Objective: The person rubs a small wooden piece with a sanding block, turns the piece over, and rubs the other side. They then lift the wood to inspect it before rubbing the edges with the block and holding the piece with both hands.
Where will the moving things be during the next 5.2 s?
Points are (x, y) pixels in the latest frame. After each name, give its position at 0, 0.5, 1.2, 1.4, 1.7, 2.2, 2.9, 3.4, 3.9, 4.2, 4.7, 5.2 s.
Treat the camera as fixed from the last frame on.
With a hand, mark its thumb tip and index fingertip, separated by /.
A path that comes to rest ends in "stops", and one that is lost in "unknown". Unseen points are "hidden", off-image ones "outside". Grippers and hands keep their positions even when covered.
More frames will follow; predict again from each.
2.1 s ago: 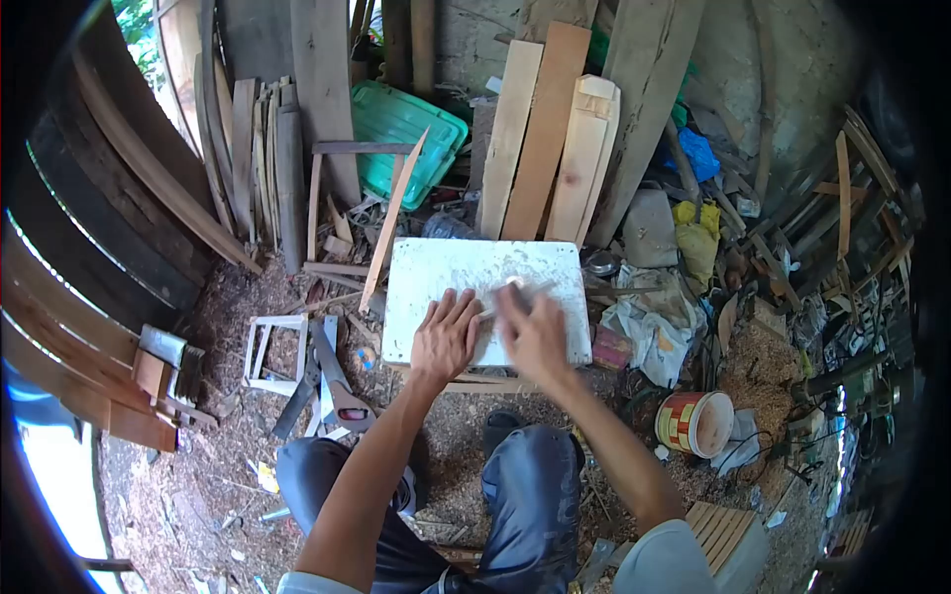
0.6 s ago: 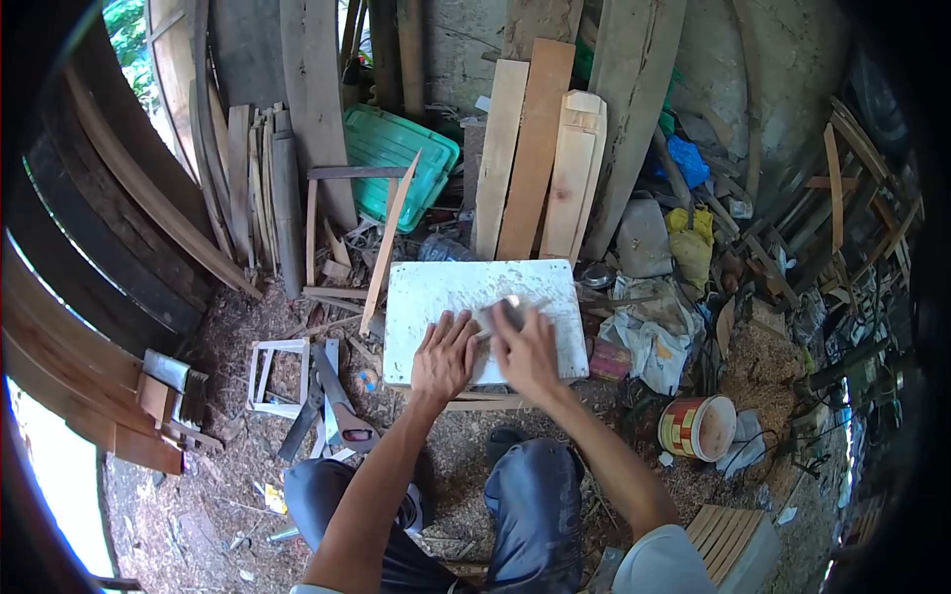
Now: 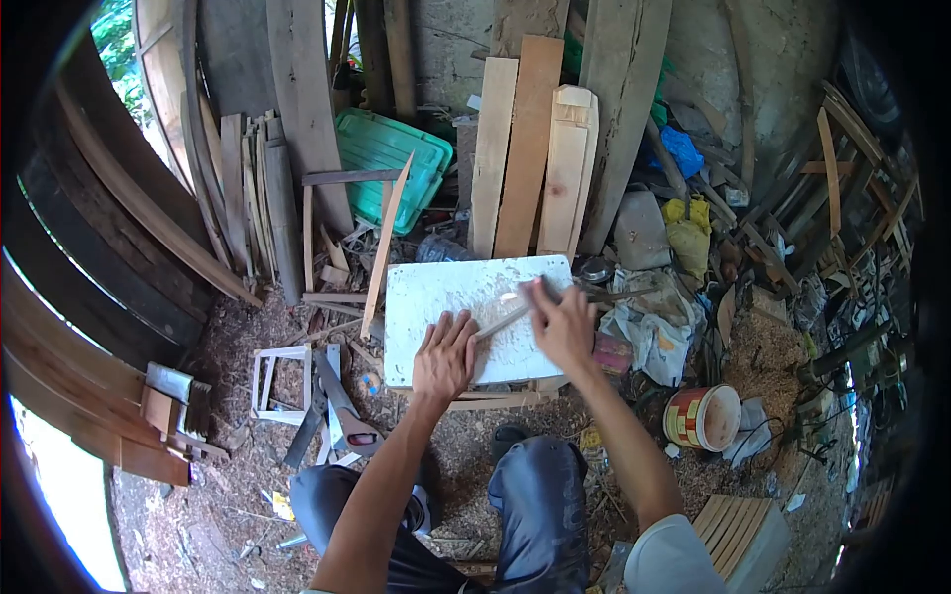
small thin wooden strip: (489, 330) (489, 330) (492, 328) (497, 324) (505, 318) (483, 334) (501, 322) (490, 330) stops
dark sanding block: (541, 296) (538, 296) (543, 291) (507, 315) (495, 323) (515, 311) (495, 326) (541, 295) (521, 306) (543, 291) (500, 322) (513, 311)
right hand: (534, 314)/(536, 283) (528, 314)/(531, 282) (534, 307)/(544, 277) (500, 338)/(499, 305) (490, 345)/(487, 312) (512, 331)/(508, 300) (494, 349)/(487, 317) (538, 313)/(540, 279) (511, 328)/(514, 294) (538, 309)/(543, 279) (502, 341)/(501, 308) (511, 335)/(512, 301)

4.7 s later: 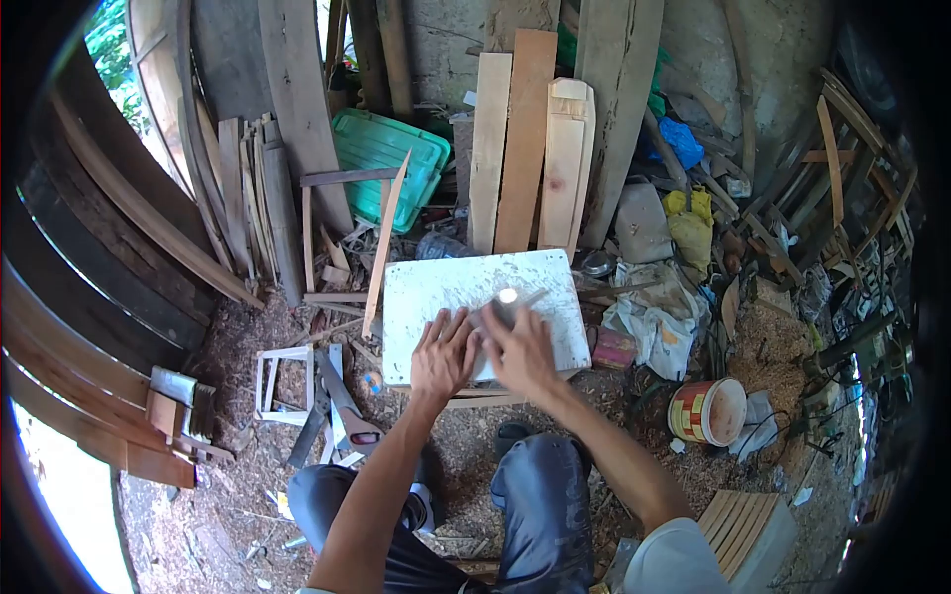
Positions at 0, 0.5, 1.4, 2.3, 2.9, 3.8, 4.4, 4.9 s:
small thin wooden strip: (484, 327) (487, 328) (487, 328) (483, 329) (488, 325) (507, 339) (534, 331) (525, 334)
dark sanding block: (498, 318) (510, 307) (519, 291) (505, 310) (534, 292) (563, 309) (564, 313) (572, 301)
left hand: (475, 337)/(472, 320) (474, 336)/(470, 320) (473, 337)/(471, 321) (472, 336)/(470, 319) (473, 338)/(471, 320) (491, 358)/(492, 333) (515, 356)/(529, 327) (513, 349)/(506, 314)
right hand: (501, 338)/(498, 303) (509, 331)/(509, 296) (511, 309)/(516, 277) (500, 332)/(496, 300) (528, 309)/(534, 276) (556, 324)/(562, 294) (557, 331)/(562, 303) (566, 319)/(573, 289)

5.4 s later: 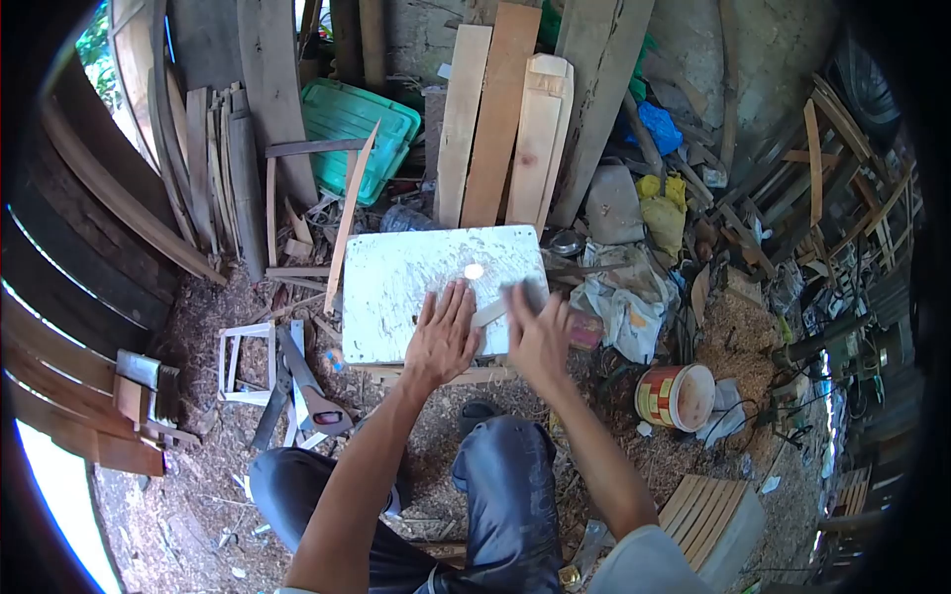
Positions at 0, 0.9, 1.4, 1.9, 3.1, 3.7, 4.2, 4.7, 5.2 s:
dark sanding block: (523, 297) (509, 288) (496, 292) (505, 303) (508, 289) (535, 279) (514, 309) (530, 276) (504, 302)
right hand: (514, 317)/(520, 286) (505, 305)/(506, 273) (483, 314)/(486, 283) (501, 325)/(497, 294) (501, 307)/(502, 276) (528, 294)/(530, 266) (507, 333)/(507, 298) (523, 293)/(526, 263) (499, 324)/(498, 295)

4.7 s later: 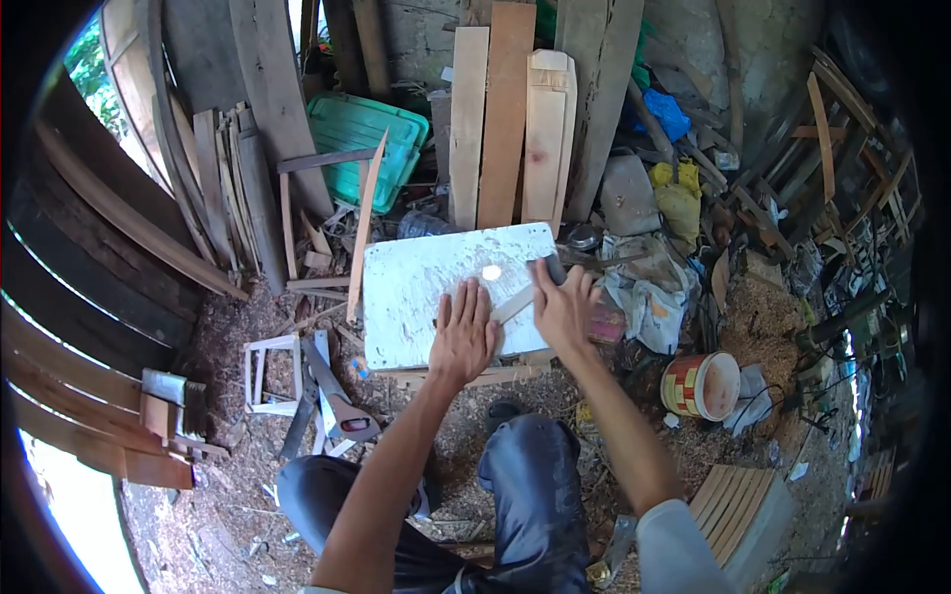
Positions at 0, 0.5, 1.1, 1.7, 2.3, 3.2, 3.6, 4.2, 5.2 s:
dark sanding block: (547, 273) (522, 301) (519, 303) (517, 305) (540, 276) (558, 281) (550, 274) (548, 295) (548, 277)
right hand: (540, 291)/(542, 261) (519, 324)/(516, 294) (517, 322)/(513, 294) (512, 326)/(511, 297) (530, 289)/(533, 265) (546, 305)/(545, 275) (543, 293)/(545, 263) (537, 317)/(540, 287) (542, 295)/(545, 265)

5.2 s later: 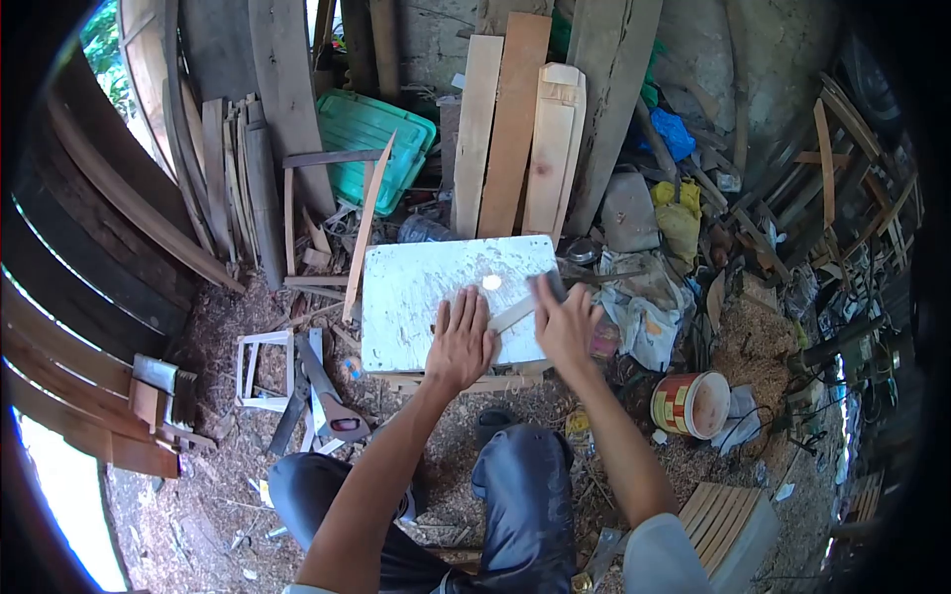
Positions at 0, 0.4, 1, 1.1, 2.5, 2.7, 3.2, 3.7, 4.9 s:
dark sanding block: (547, 290) (559, 284) (516, 317) (518, 314) (529, 290) (531, 295) (556, 284) (538, 298) (548, 288)
right hand: (540, 307)/(545, 277) (547, 305)/(552, 275) (506, 343)/(504, 310) (517, 330)/(514, 298) (523, 310)/(525, 281) (527, 313)/(528, 281) (547, 301)/(552, 270) (531, 317)/(535, 287) (538, 309)/(540, 280)

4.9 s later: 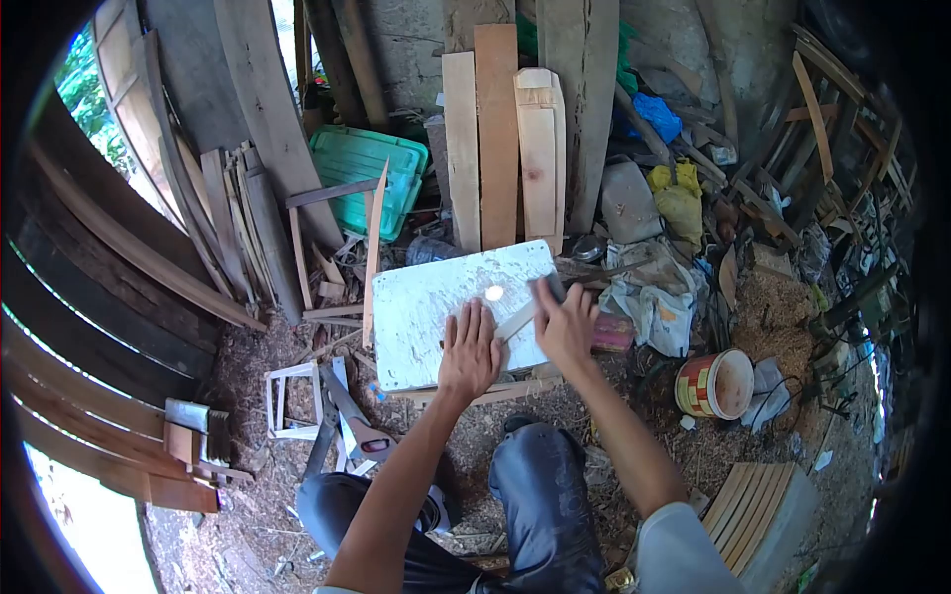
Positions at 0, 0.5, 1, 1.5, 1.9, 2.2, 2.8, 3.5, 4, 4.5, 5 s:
small thin wooden strip: (507, 328) (512, 325) (517, 322) (478, 317) (480, 318) (479, 323) (491, 320) (506, 324) (495, 317) (487, 333) (474, 335)
dark sanding block: (547, 291) (520, 326) (569, 283) (545, 314) (547, 327) (550, 343) (550, 343) (550, 343) (546, 315) (533, 299) (490, 313)
right hand: (539, 313)/(537, 285) (518, 353)/(508, 326) (561, 296)/(582, 264) (534, 331)/(563, 295) (492, 314)/(502, 291) (536, 279)/(513, 286) (533, 304)/(529, 261) (563, 259)/(553, 278) (537, 344)/(555, 314) (517, 321)/(526, 294) (488, 334)/(488, 308)

